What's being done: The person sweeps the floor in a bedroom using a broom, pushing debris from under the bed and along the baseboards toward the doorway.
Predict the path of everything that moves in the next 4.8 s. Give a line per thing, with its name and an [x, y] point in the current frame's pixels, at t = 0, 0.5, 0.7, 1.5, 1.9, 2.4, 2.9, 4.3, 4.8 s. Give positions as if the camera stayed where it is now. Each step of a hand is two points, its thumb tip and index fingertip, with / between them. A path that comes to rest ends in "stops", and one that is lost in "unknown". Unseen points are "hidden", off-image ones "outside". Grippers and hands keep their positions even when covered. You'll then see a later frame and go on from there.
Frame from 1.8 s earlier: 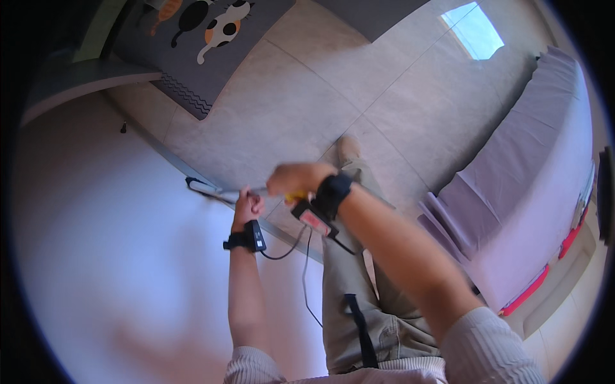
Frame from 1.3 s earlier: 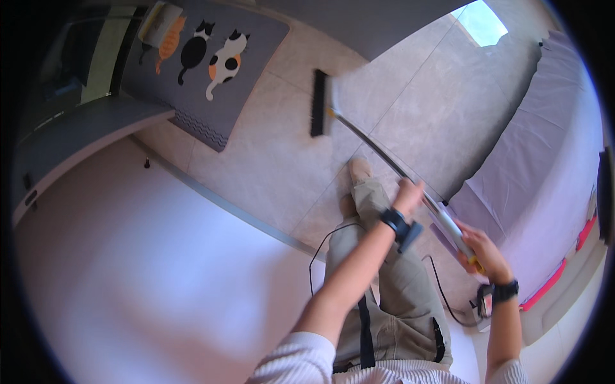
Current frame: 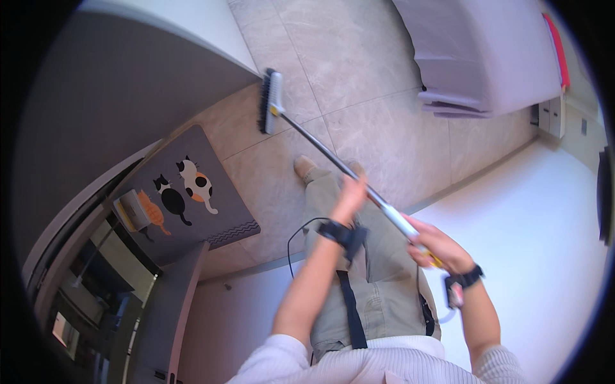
long-handled broom: [331, 156] [419, 175] [468, 162] [475, 158] [488, 154] outside [400, 67] [467, 174] [601, 187]
left hand: [369, 176]/[360, 183] [422, 192]/[417, 205] [474, 187]/[466, 192] [440, 212]/[436, 213] [446, 194]/[442, 195] [385, 156]/[383, 158] [329, 158]/[327, 171] [351, 189]/[367, 184] unknown
right hand: [415, 240]/[403, 215] [464, 243]/[452, 229] [502, 249]/[496, 229] [481, 217]/[482, 198] [503, 226]/[505, 205] [427, 35]/[421, 28] [455, 144]/[445, 120] [479, 255]/[471, 232] [584, 294]/[586, 256]

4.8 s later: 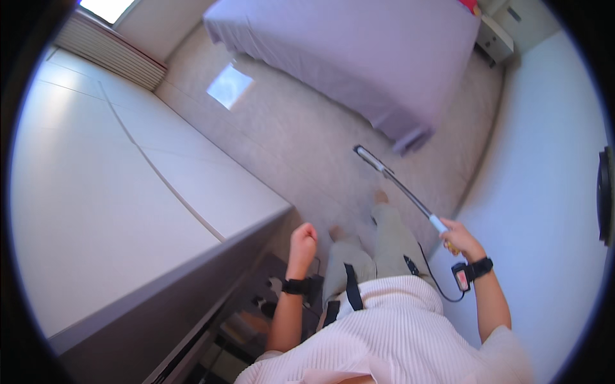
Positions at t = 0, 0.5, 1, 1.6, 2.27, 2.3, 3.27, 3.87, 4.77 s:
long-handled broom: [408, 195] [355, 72] [221, 18] [167, 9] outside outside outside outside outside
left hand: [311, 237]/[315, 238] [295, 82]/[301, 72] [177, 48]/[180, 44] unknown
right hand: [443, 235]/[438, 218] [396, 90]/[387, 88] [248, 8]/[247, 14] outside/[180, 3] outside outside outside outside outside

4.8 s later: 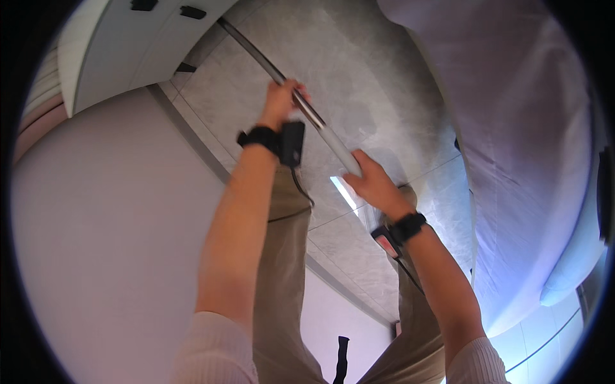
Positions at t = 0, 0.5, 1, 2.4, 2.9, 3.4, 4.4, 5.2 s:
long-handled broom: [274, 73] [294, 93] [432, 223] [414, 75] [395, 31] [451, 204] [475, 300] [477, 186]
left hand: [297, 73]/[299, 76] [332, 121]/[321, 131] [470, 332]/[458, 330] [437, 116]/[420, 114] [412, 60]/[404, 61] [483, 272]/[464, 267] [476, 330]/[459, 329] [470, 202]/[452, 181]
right hand: [346, 171]/[350, 158] [359, 208]/[368, 217] outside [444, 229]/[448, 245] [421, 108]/[426, 127] [486, 357]/[488, 368] outside [473, 271]/[465, 274]

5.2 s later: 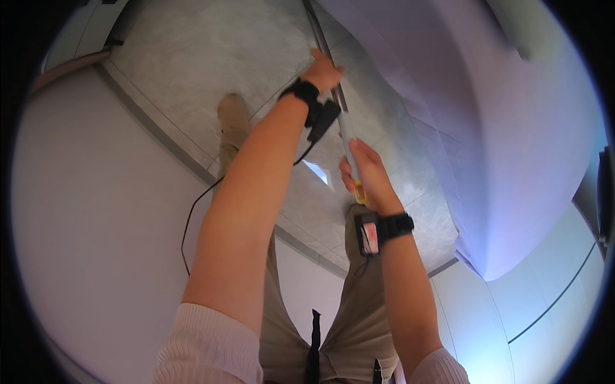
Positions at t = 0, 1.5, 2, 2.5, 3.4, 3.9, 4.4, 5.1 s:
long-handled broom: [321, 40] [400, 249] [401, 218] [417, 275] [113, 128] [88, 44] [141, 63] [329, 281]
left hand: [342, 73]/[313, 58] [411, 291]/[390, 281] [406, 255]/[388, 247] [418, 307]/[403, 300] [152, 281]/[174, 277] [103, 98]/[124, 86] [173, 100]/[192, 101] [420, 352]/[429, 353]
right hand: [352, 147]/[345, 155] [420, 346]/[414, 348] [426, 328]/[418, 324] [429, 355]/[417, 354] outside [121, 79]/[134, 64] [171, 74]/[176, 66] [375, 312]/[368, 275]

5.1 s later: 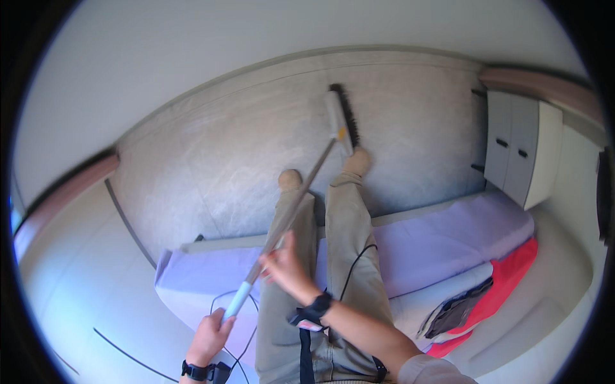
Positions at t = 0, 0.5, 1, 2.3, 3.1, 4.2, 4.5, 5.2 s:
long-handled broom: [296, 202] [370, 169] [200, 231] [147, 266] [159, 252] [432, 97] [421, 87] [295, 194]
left hand: [233, 316]/[227, 323] [303, 245]/[296, 245] [177, 305]/[177, 308] [147, 337]/[145, 338] [145, 309]/[146, 309] [407, 125]/[398, 128] [390, 93]/[379, 99] [275, 327]/[275, 324]
right hand: [268, 254]/[294, 235] [366, 170]/[372, 170] [199, 254]/[221, 236] [155, 284]/[171, 268] [169, 259]/[186, 247] [426, 104]/[425, 112] [415, 86]/[415, 91] [284, 251]/[313, 217]

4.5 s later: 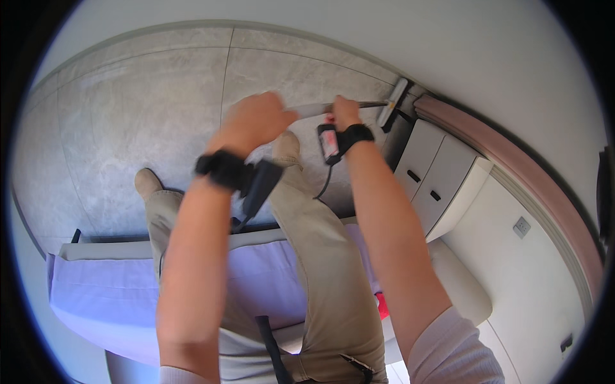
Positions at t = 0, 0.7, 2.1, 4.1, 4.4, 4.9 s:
long-handled broom: [357, 106] [132, 273] [92, 337] [482, 171] [446, 192] [446, 229]
left hand: [303, 110]/[282, 113] outside outside [464, 263]/[457, 251] [423, 358]/[417, 340] outside/[367, 371]
right hand: [347, 94]/[344, 101] [139, 331]/[162, 297] [115, 324]/[122, 320] [445, 153]/[442, 157] [394, 191]/[392, 174] [385, 244]/[394, 215]

